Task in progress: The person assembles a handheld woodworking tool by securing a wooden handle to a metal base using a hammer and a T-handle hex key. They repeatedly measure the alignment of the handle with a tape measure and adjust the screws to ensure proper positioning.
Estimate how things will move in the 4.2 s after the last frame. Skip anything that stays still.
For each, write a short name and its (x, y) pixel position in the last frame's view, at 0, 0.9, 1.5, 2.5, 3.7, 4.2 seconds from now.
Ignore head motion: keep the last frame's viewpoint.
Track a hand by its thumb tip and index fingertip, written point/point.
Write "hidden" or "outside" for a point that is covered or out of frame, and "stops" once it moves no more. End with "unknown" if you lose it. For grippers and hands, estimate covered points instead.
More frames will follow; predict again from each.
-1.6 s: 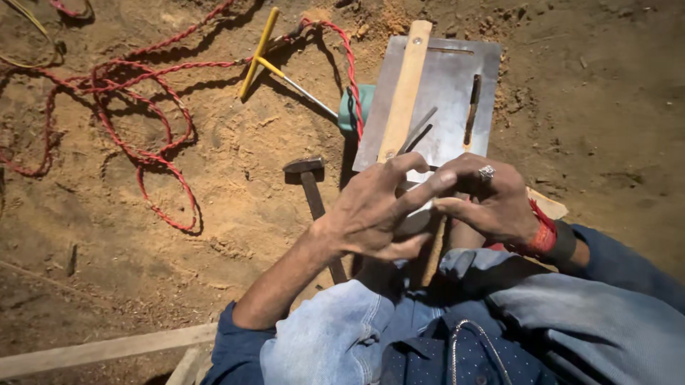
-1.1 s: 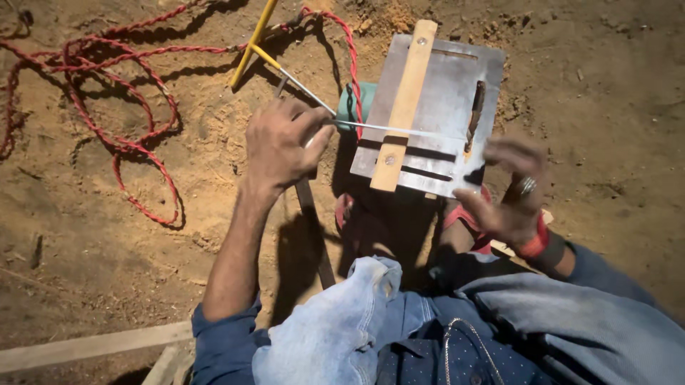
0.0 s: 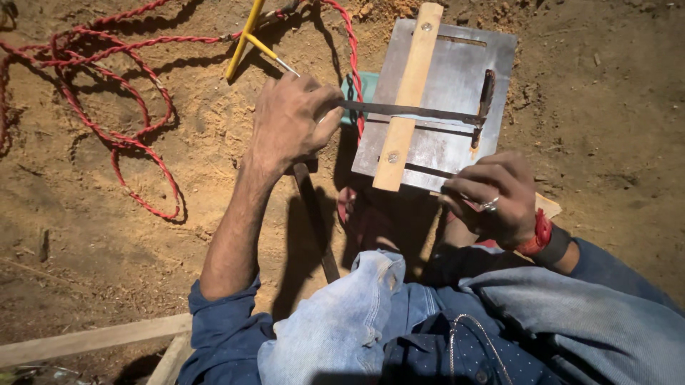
white and blue tape measure: (319, 115) (270, 178) (273, 177) (259, 162) (391, 67) (389, 70)
left hand: (341, 113)/(336, 100) (285, 170)/(253, 141) (293, 169)/(263, 142) (285, 156)/(250, 136) (394, 61)/(391, 42) (396, 63)/(390, 45)
right hand: (442, 195)/(449, 183) (446, 185)/(440, 168) (429, 12)/(438, 16) outside (497, 34)/(493, 32) (492, 32)/(496, 38)

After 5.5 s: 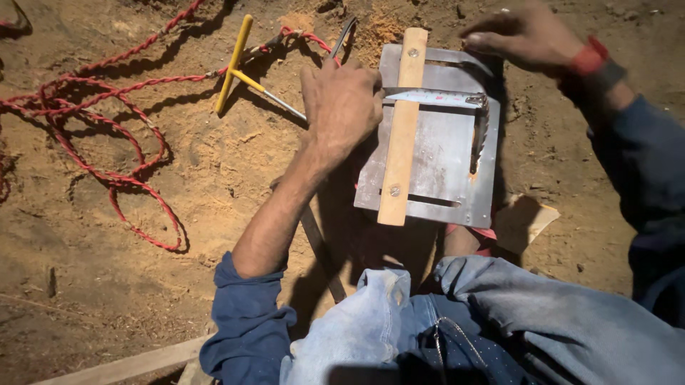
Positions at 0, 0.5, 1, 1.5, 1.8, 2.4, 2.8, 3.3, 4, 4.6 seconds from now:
right hand: (456, 41)/(452, 28) (412, 49)/(427, 52) (416, 47)/(448, 61) (416, 48)/(447, 62) (416, 49)/(447, 62) (416, 49)/(439, 62) (418, 49)/(455, 60) (416, 48)/(458, 56) (416, 49)/(420, 41) (416, 48)/(410, 27)

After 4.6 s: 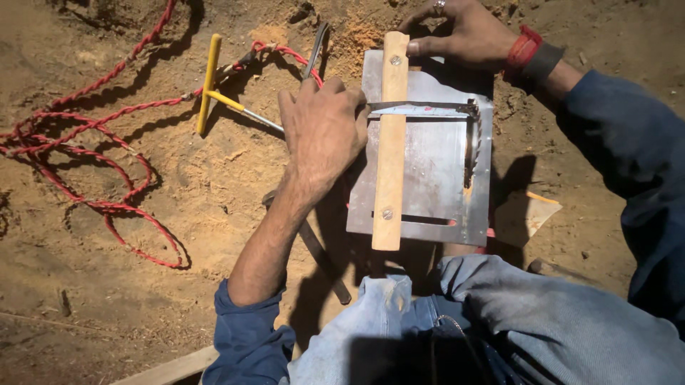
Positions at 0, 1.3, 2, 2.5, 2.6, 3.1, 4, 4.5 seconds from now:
teal circular saw with metal base plate and wooden guide: (422, 147) (414, 142) (408, 183) (413, 212) (414, 217) (429, 237) (461, 210) (439, 221)
white and blue tape measure: (370, 111) (214, 145) (229, 226) stops
yellow T-handle socket wrench: (241, 109) (241, 109) (242, 104) (195, 175) (174, 197) (79, 182) (318, 123) (237, 166)
left hand: (366, 112)/(358, 101) (252, 125)/(186, 92) (258, 84)/(233, 89) (189, 158)/(186, 157) (161, 182)/(156, 178) (71, 189)/outside (283, 112)/(255, 110) (212, 166)/(193, 172)
right hand: (399, 48)/(391, 25) (370, 52)/(373, 21) (396, 101)/(387, 64) (405, 145)/(395, 106) (407, 159)/(396, 121) (433, 176)/(399, 156) (499, 150)/(476, 122) (444, 213)/(373, 208)

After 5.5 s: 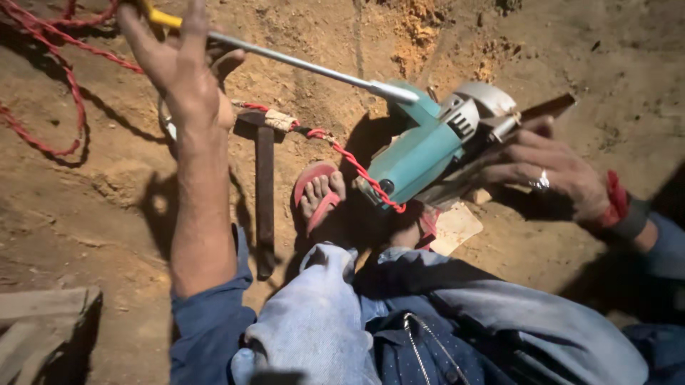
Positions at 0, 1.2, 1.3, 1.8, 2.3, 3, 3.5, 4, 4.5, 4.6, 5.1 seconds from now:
teal circular saw with metal base plate and wooden guide: (449, 144) (461, 159) (459, 155) (458, 156) (453, 154) (448, 162) (436, 157) (437, 163) (443, 157) (441, 158) (433, 160)
yellow T-handle socket wrench: (241, 45) (397, 84) (390, 73) (391, 75) (379, 60) (335, 46) (371, 45) (347, 56) (355, 60) (353, 58) (346, 62)
left hand: (196, 10)/outside (367, 24)/(371, 32) (367, 15)/(365, 27) (372, 10)/(372, 22) outside outside outside outside outside outside outside
right hand: (488, 192)/(478, 174) (511, 217)/(506, 203) (506, 214)/(503, 201) (496, 212)/(501, 202) (491, 202)/(487, 194) (461, 209)/(456, 195) (463, 214)/(451, 195) (465, 224)/(451, 205) (474, 216)/(473, 196) (472, 215)/(468, 195) (460, 218)/(444, 198)

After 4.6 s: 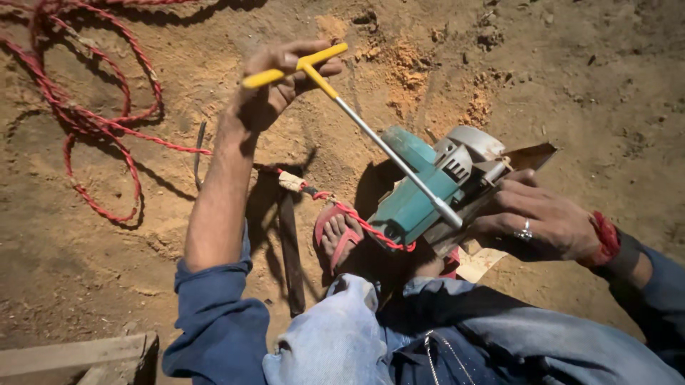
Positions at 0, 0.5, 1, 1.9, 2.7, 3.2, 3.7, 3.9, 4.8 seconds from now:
teal circular saw with metal base plate and wooden guide: (444, 190) (435, 194) (441, 186) (469, 175) (474, 187) (471, 188) (471, 183) (474, 186) (468, 201)
yellow T-handle socket wrench: (351, 113) (349, 114) (348, 102) (403, 93) (383, 103) (369, 111) (381, 107) (386, 121) (363, 148)
left hand: (289, 61)/(324, 44) (339, 60)/(327, 66) (348, 32)/(327, 31) (335, 4)/(350, 32) unknown
right hand: (484, 242)/(474, 223) (469, 246)/(450, 229) (470, 232)/(456, 213) (542, 217)/(534, 204) (529, 227)/(519, 225) (532, 221)/(520, 220) (544, 230)/(525, 216) (537, 237)/(523, 223) (515, 262)/(503, 246)

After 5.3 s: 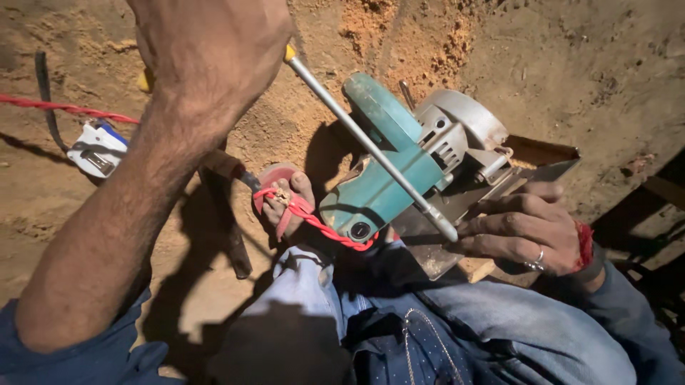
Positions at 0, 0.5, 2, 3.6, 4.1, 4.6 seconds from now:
teal circular saw with metal base plate and wooden guide: (430, 175) (434, 175) (435, 175) hidden hidden outside
yellow T-handle socket wrench: (317, 88) (314, 90) (322, 86) (19, 120) (79, 145) (73, 118)
left hand: outside/(224, 7) outside/(220, 1) outside outside (4, 171)/(33, 171) (15, 142)/(39, 146)
right hand: (478, 240)/(467, 234) (492, 244)/(472, 229) (492, 243)/(473, 232) unknown

